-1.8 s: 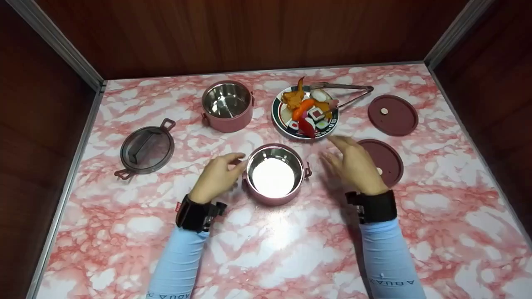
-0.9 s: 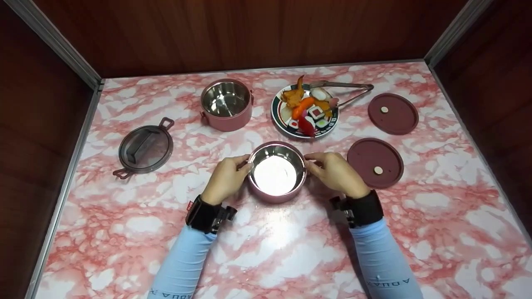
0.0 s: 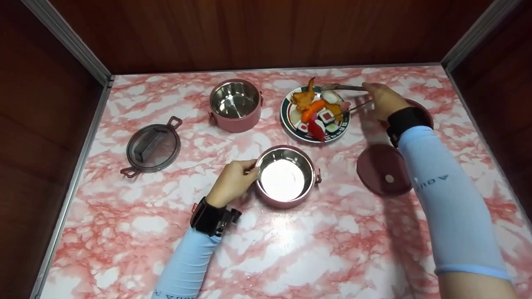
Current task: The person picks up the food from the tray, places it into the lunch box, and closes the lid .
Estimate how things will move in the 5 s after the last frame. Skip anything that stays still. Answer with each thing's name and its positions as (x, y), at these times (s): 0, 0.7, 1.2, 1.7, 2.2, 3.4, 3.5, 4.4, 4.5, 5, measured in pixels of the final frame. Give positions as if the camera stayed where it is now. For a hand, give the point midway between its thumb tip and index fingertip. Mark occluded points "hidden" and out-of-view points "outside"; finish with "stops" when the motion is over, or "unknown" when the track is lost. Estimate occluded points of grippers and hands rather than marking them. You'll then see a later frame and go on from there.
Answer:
metal tongs: (353, 95) (351, 97) (361, 94) (359, 96) (354, 128) (342, 141) (342, 141) (344, 145) (344, 145) (343, 138)
red meat slice: (316, 130) (316, 130) (316, 130) (316, 130) (316, 130) (316, 130) (316, 130) (313, 131) (313, 131) (306, 118)
right hand: (368, 96) (360, 97) (371, 91) (374, 107) (365, 140) (358, 148) (358, 148) (359, 154) (359, 153) (360, 148)

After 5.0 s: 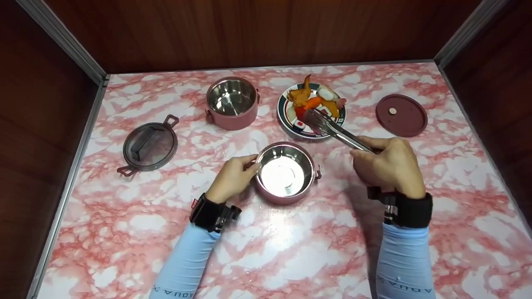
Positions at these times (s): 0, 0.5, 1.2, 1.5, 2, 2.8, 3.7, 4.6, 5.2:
metal tongs: (339, 133) (326, 156) (314, 168) (314, 168) (325, 154) (351, 119) (323, 116) (318, 111) (321, 110)
red meat slice: (303, 114) (282, 149) (273, 166) (277, 170) stops
right hand: (356, 143) (344, 159) (329, 170) (329, 170) (340, 158) (361, 131) (338, 126) (333, 121) (336, 121)

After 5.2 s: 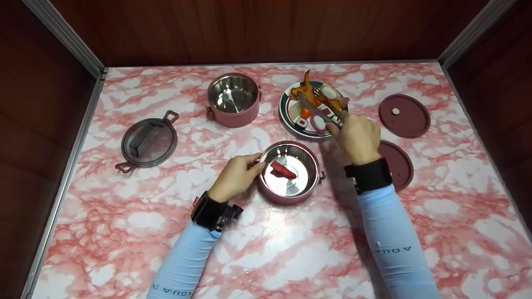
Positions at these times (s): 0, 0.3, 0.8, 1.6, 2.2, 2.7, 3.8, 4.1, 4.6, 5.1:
metal tongs: (324, 110) (332, 113) (336, 119) (333, 121) (347, 118) (352, 121) (311, 174) (310, 173) (310, 170) (315, 166)
fried chicken drumstick: (310, 97) (317, 95) (317, 101) (318, 101) (325, 103) (322, 104) (277, 183) (275, 181) (272, 177) (279, 174)
right hand: (340, 121) (347, 127) (346, 133) (343, 130) (358, 129) (370, 134) (327, 179) (327, 180) (327, 178) (329, 170)

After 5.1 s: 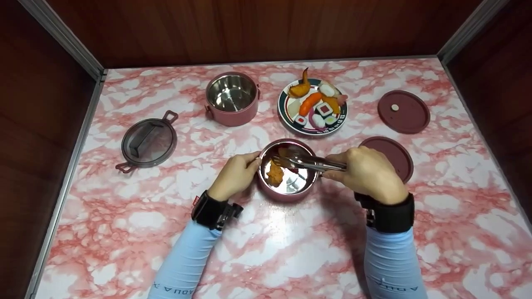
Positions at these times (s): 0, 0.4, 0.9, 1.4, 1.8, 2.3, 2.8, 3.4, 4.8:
metal tongs: (313, 163) (322, 155) (337, 133) (359, 109) (360, 109) (345, 93) (345, 93) (352, 91) (321, 160)
white rice piece: (327, 90) (327, 90) (327, 90) (327, 90) (327, 90) (327, 90) (325, 88) (328, 87) (284, 180)
pink fish slice: (342, 99) (342, 99) (342, 99) (342, 99) (342, 99) (342, 99) (339, 99) (341, 101) (310, 175)
right hand: (327, 167) (337, 160) (354, 138) (372, 121) (372, 121) (361, 103) (363, 103) (368, 102) (342, 152)

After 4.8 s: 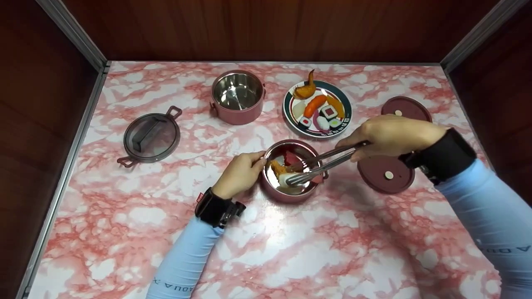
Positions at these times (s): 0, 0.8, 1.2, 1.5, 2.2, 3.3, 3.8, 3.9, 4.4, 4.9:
metal tongs: (327, 162) (329, 159) (329, 151) (329, 155) (326, 146) (362, 119) (350, 123) stops
right hand: (348, 155) (353, 150) (352, 141) (355, 147) (353, 139) (372, 130) (361, 134) stops

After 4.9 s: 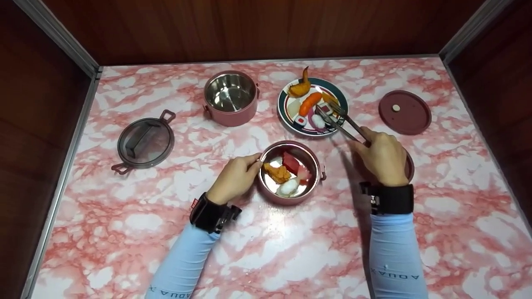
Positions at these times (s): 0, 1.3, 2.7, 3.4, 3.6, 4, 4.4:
metal tongs: (344, 124) (345, 125) (329, 150) (326, 162) (327, 163) (332, 165) (331, 165)
sushi roll with red center: (325, 110) (326, 111) (294, 143) (292, 156) (294, 157) stops
right hand: (356, 134) (358, 139) (351, 156) (348, 167) stops

